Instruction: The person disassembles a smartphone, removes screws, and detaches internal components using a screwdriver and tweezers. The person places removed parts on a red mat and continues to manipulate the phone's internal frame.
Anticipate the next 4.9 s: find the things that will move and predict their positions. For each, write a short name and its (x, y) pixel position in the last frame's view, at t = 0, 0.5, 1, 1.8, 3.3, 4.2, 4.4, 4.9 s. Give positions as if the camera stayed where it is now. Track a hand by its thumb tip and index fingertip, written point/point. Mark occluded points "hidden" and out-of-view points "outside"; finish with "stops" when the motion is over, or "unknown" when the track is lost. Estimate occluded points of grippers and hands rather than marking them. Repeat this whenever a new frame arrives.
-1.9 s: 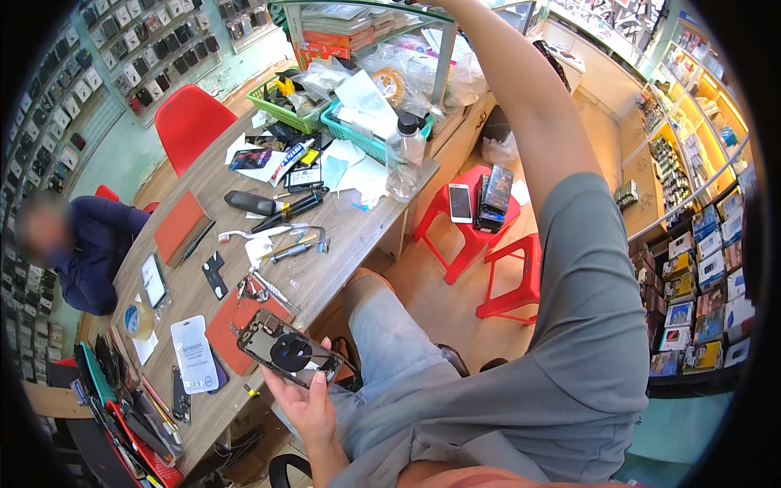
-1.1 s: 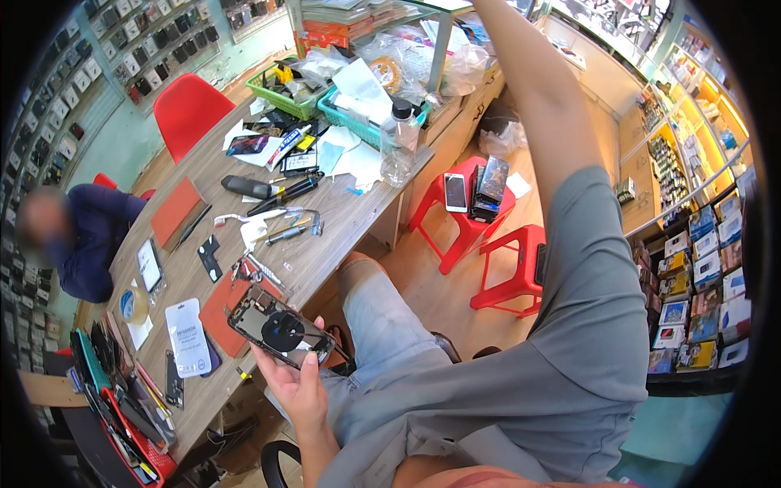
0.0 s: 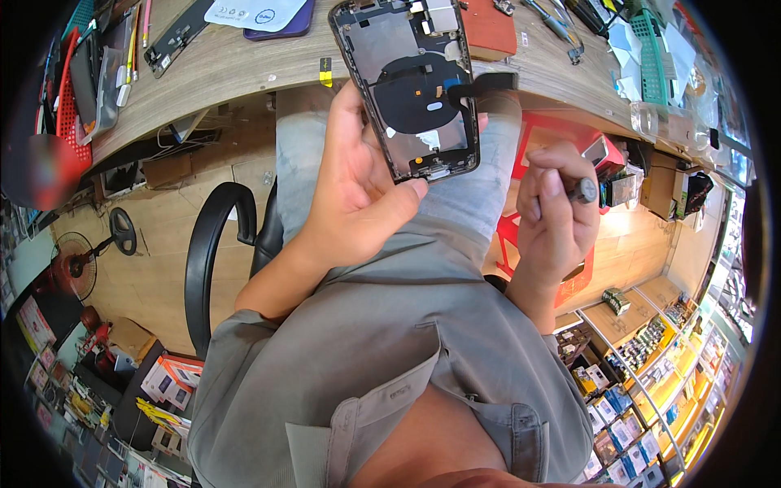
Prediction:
opened smartphone housing: (406, 88) (407, 86) (406, 89) (405, 87) outside outside stops
gray precision screwdriver: (576, 190) (556, 186) (527, 185) (528, 180) (560, 52) (516, 17) (499, 14) (484, 11)
left hand: (428, 179)/(396, 55) (427, 165)/(393, 52) (419, 163)/(393, 56) (435, 166)/(387, 53) (377, 48)/outside (382, 41)/outside (386, 47)/outside (392, 47)/outside
right hand: (537, 177)/(532, 156) (501, 174)/(511, 151) (464, 158)/(481, 140) (474, 160)/(489, 140) (540, 44)/(592, 35) (493, 18)/outside (471, 17)/outside (453, 20)/outside

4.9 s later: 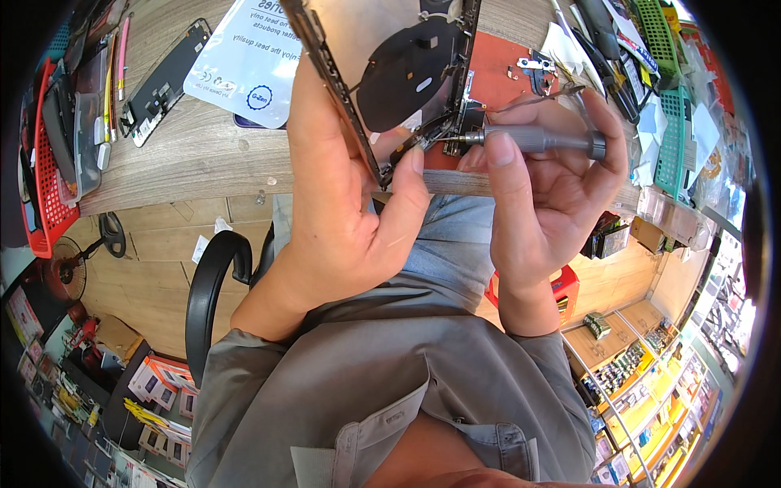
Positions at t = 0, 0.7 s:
left hand: (417, 163)/(335, 22) (410, 158)/(281, 40)

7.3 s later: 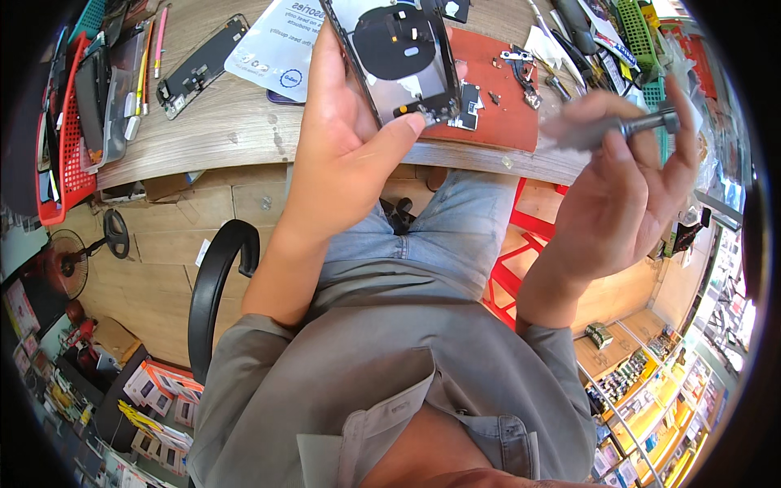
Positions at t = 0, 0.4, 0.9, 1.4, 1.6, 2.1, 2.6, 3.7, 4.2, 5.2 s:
opened smartphone housing: (393, 44) (410, 114) (416, 174) (385, 214) (387, 215) (344, 215) (345, 245) (413, 309) (411, 298) (412, 294)
gray precision screwdriver: (610, 131) (517, 209) (519, 241) (510, 248) (510, 247) (515, 260) (483, 263) (474, 250) (491, 287) (482, 298)
left hand: (430, 118)/(369, 2) (418, 196)/(395, 57) (420, 253)/(414, 160) (430, 279)/(437, 244) (435, 280)/(438, 246) (420, 254)/(418, 211) (422, 246)/(421, 227) (428, 290)/(445, 218) (425, 264)/(435, 239) (429, 257)/(439, 236)
right hand: (605, 139)/(641, 70) (506, 214)/(504, 158) (473, 244)/(480, 215) (467, 254)/(467, 229) (469, 254)/(468, 228) (465, 262)/(478, 222) (437, 257)/(453, 219) (441, 270)/(447, 259) (452, 267)/(455, 244) (458, 266)/(452, 254)

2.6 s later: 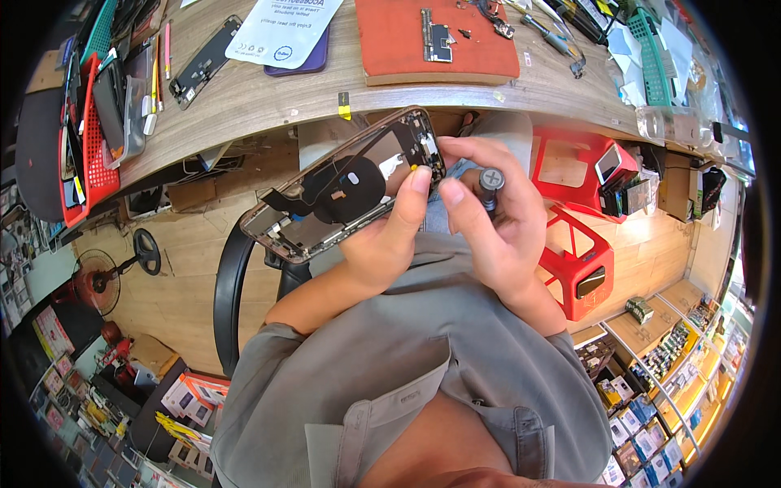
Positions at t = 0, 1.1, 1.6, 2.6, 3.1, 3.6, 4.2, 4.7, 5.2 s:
opened smartphone housing: (344, 187) (426, 256) (423, 245) (424, 241) (423, 239) (420, 242) (422, 248) (422, 251) (415, 251)
gray precision screwdriver: (488, 190) (480, 184) (505, 222) (498, 236) (497, 232) (495, 226) (497, 241) (550, 130) (509, 44)
left hand: (421, 179)/(417, 160) (440, 233)/(448, 162) (433, 207)/(439, 181) (435, 198)/(442, 176) (433, 198)/(442, 176) (430, 208)/(442, 184) (443, 205)/(447, 190) (438, 211)/(444, 198) (433, 209)/(440, 200)
right hand: (438, 189)/(449, 149) (448, 207)/(454, 198) (463, 209)/(458, 179) (470, 209)/(457, 189) (463, 203)/(460, 188) (464, 206)/(466, 193) (470, 211)/(469, 203) (498, 122)/(496, 98) (485, 38)/(493, 35)

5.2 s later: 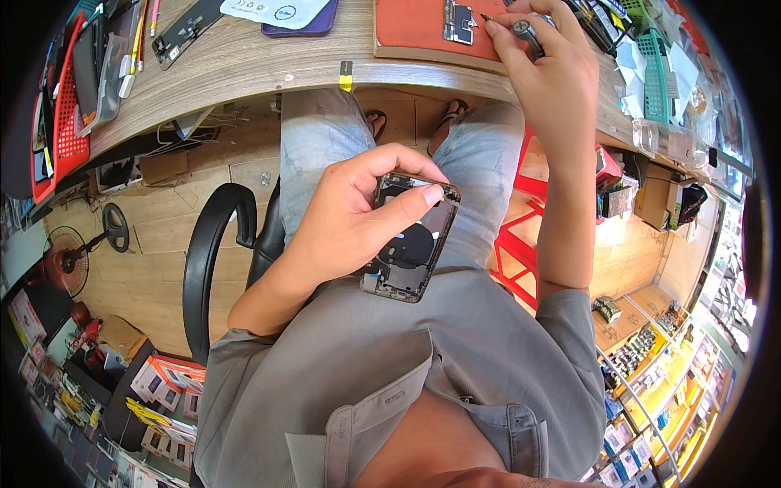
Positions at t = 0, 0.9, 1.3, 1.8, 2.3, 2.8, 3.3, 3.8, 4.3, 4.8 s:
gray precision screwdriver: (528, 38) (530, 228) (502, 257) (489, 261) (494, 261) (486, 265) (485, 262) (490, 258) (528, 239) (556, 211)
small black phone component: (486, 17) (474, 161) (463, 186) (455, 187) (457, 192) (452, 197) (452, 196) (455, 196) (470, 196) (479, 197)
left hand: (433, 195)/(439, 186) (431, 198)/(437, 184) (438, 191)/(444, 178) (437, 192)/(445, 175) (442, 200)/(446, 180) (445, 213)/(450, 185) stops
right hand: (505, 28)/(514, 26) (488, 163)/(495, 154) (480, 208)/(482, 187) (482, 214)/(476, 198) (483, 208)/(478, 195) (479, 224)/(479, 204) (478, 224)/(478, 203) (477, 216)/(475, 200) (482, 201)/(481, 188) (486, 203)/(484, 189)

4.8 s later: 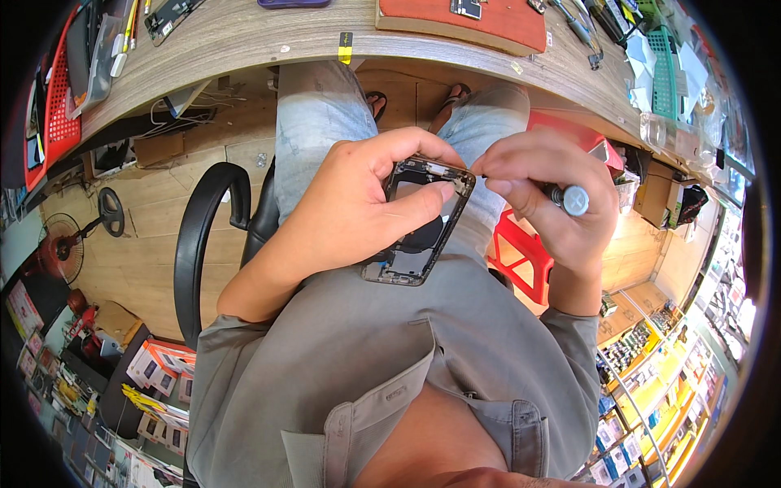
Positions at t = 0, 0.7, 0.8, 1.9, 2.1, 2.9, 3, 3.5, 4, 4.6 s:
gray precision screwdriver: (564, 196) (568, 226) (568, 224) (562, 213) (560, 213) (556, 228) (554, 233) (549, 235) (547, 227) (552, 228)
small black phone component: (483, 177) (486, 192) (486, 194) (478, 186) stops
right hand: (490, 185)/(489, 170) (495, 205)/(498, 191) (492, 205)/(502, 189) (488, 194)/(486, 171) (494, 188)/(489, 174) (492, 197)/(493, 181) (490, 197)/(494, 180) (485, 190)/(482, 172) (482, 193)/(484, 174) (486, 192)/(501, 153)

